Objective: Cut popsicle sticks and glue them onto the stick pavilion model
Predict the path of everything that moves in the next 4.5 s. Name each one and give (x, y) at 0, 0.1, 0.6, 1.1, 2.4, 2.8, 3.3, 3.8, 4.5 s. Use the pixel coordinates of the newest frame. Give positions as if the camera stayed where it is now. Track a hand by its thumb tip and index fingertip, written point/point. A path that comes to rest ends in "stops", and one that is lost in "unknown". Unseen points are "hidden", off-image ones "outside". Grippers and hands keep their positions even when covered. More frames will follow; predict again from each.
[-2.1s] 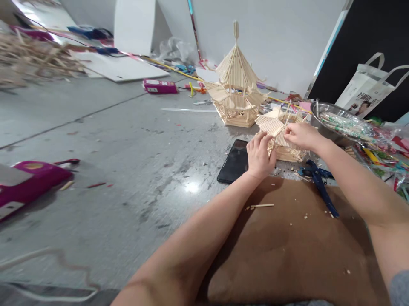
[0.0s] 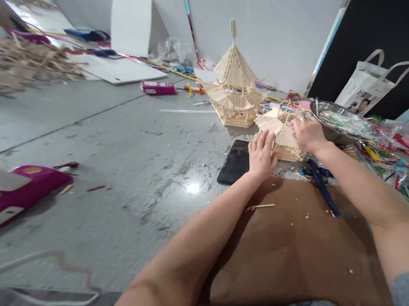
left hand: (273, 154)/(273, 134) (272, 154)/(274, 134) (273, 154)/(274, 134) (272, 153)/(274, 134) (273, 153)/(274, 134) (273, 153)/(274, 134) (273, 152)/(274, 134) (290, 164)/(298, 148) (268, 151)/(269, 142)
right hand: (295, 125)/(294, 127) (300, 120)/(298, 122) (293, 138)/(292, 137) (299, 115)/(295, 117) (290, 131)/(290, 134) (300, 118)/(297, 119) (339, 128)/(342, 138) (344, 162)/(345, 174) (317, 159)/(315, 159)

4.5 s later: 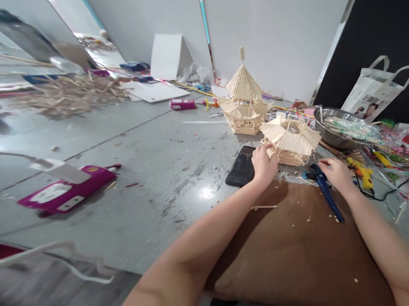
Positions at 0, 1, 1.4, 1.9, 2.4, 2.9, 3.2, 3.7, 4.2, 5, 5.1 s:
small unfinished stick pavilion: (291, 140) (291, 140) (291, 140) (289, 139) (288, 140) (287, 139) (286, 136) (290, 134) (290, 136) (291, 129) (290, 128)
yellow glue gun: (362, 172) (362, 172) (362, 172) (362, 172) (362, 172) (362, 172) (362, 172) (362, 172) (362, 172) (366, 167) (380, 163)
left hand: (272, 156)/(273, 147) (268, 153)/(270, 150) (267, 160)/(268, 155) (273, 155)/(273, 150) (268, 143)/(268, 145) (259, 142)/(263, 146) (268, 151)/(268, 149) (270, 147)/(273, 145) (274, 150)/(276, 147) (277, 146)/(279, 143) (276, 147)/(278, 142)
right hand: (320, 163)/(319, 163) (328, 184)/(328, 178) (329, 175)/(330, 171) (299, 157)/(298, 151) (307, 152)/(309, 151) (310, 150)/(311, 149) (312, 144)/(311, 145) (315, 144)/(314, 146) (325, 153)/(321, 153) (370, 175)/(371, 174) (383, 174)/(385, 174)

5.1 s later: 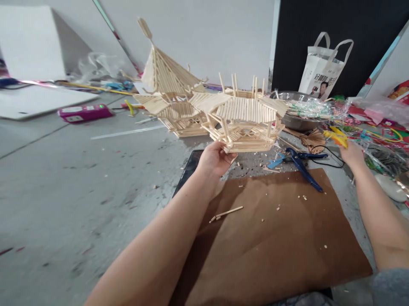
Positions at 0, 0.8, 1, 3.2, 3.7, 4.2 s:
small unfinished stick pavilion: (240, 119) (237, 118) (237, 118) (216, 85) (201, 79) (206, 83)
yellow glue gun: (337, 137) (331, 136) (343, 142) hidden (344, 147) (344, 147)
pleated brown paper broom: (310, 139) (310, 139) (310, 139) (289, 150) (241, 203) (284, 181)
left hand: (228, 144)/(229, 138) (225, 143)/(225, 138) (225, 143)/(225, 138) (198, 119)/(203, 108) (187, 116)/(193, 104) (192, 117)/(192, 104)
right hand: (340, 146)/(342, 145) (338, 146)/(340, 139) (348, 149)/(351, 149) (306, 138)/(302, 131) (240, 184)/(241, 182) (290, 162)/(287, 161)

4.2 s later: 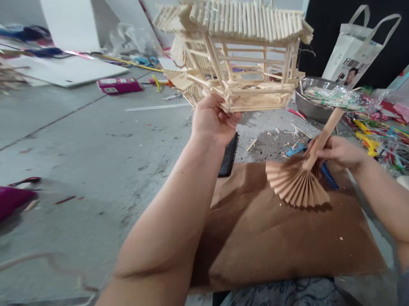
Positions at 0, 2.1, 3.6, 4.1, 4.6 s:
small unfinished stick pavilion: (240, 56) (261, 103) (272, 124) (277, 126) (277, 124)
pleated brown paper broom: (306, 168) (307, 129) (331, 142) (330, 143) (328, 136)
left hand: (223, 92)/(223, 79) (248, 126)/(248, 122) (269, 151)/(268, 140) (279, 152)/(278, 142) unknown
right hand: (315, 151)/(310, 149) (312, 124)/(315, 125) (330, 148)/(323, 142) (340, 143)/(331, 137) (329, 145)/(323, 142)

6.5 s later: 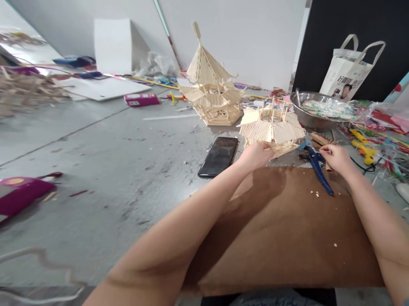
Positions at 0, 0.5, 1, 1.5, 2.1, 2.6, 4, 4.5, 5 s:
left hand: (273, 153)/(272, 155) (280, 160)/(278, 166) (286, 174)/(284, 175) (287, 174)/(285, 169) (291, 175)/(278, 166) (290, 175)/(277, 170) (287, 174)/(278, 159) (286, 174)/(278, 158) (290, 171)/(287, 168)
right hand: (321, 151)/(320, 152) (325, 153)/(323, 154) (332, 155)/(327, 152) (329, 154)/(327, 153) (327, 155)/(326, 154) (326, 156)/(326, 156) (309, 137)/(305, 136) (298, 137)/(300, 134) (323, 119)/(322, 121)

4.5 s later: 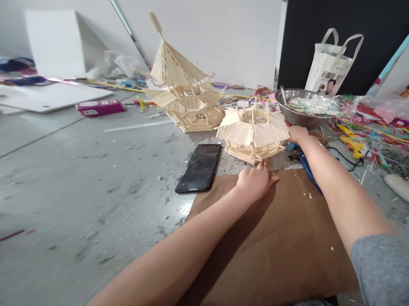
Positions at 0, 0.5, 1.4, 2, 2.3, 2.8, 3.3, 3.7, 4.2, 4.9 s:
blue cutting pliers: (305, 165) (305, 165) (308, 163) (319, 145) (321, 135) (299, 146) (320, 172) (306, 157) (303, 154) (318, 163)
long wooden stick: hidden (308, 123) (291, 154) (282, 151) (273, 152) (287, 168) (302, 188) (291, 170) (291, 171) (284, 160)
light blue plastic scrap: (291, 146) (291, 146) (291, 146) (304, 125) (305, 119) (287, 129) (316, 143) hidden hidden hidden
left hand: (276, 178)/(268, 162) (280, 175)/(277, 172) (285, 167)/(286, 173) (280, 165)/(276, 169) (280, 167)/(277, 163) (294, 184)/(281, 192) (301, 199)/(284, 207) (296, 183)/(284, 197) (295, 183)/(284, 198) (280, 170)/(284, 179)
right hand: (287, 136)/(289, 133) (311, 117)/(310, 119) (303, 172)/(312, 172) (321, 157)/(325, 155) (340, 157)/(333, 152) (325, 162)/(313, 169) (313, 160)/(314, 166) (332, 144)/(322, 140) (324, 167)/(291, 165) (310, 179)/(305, 156)

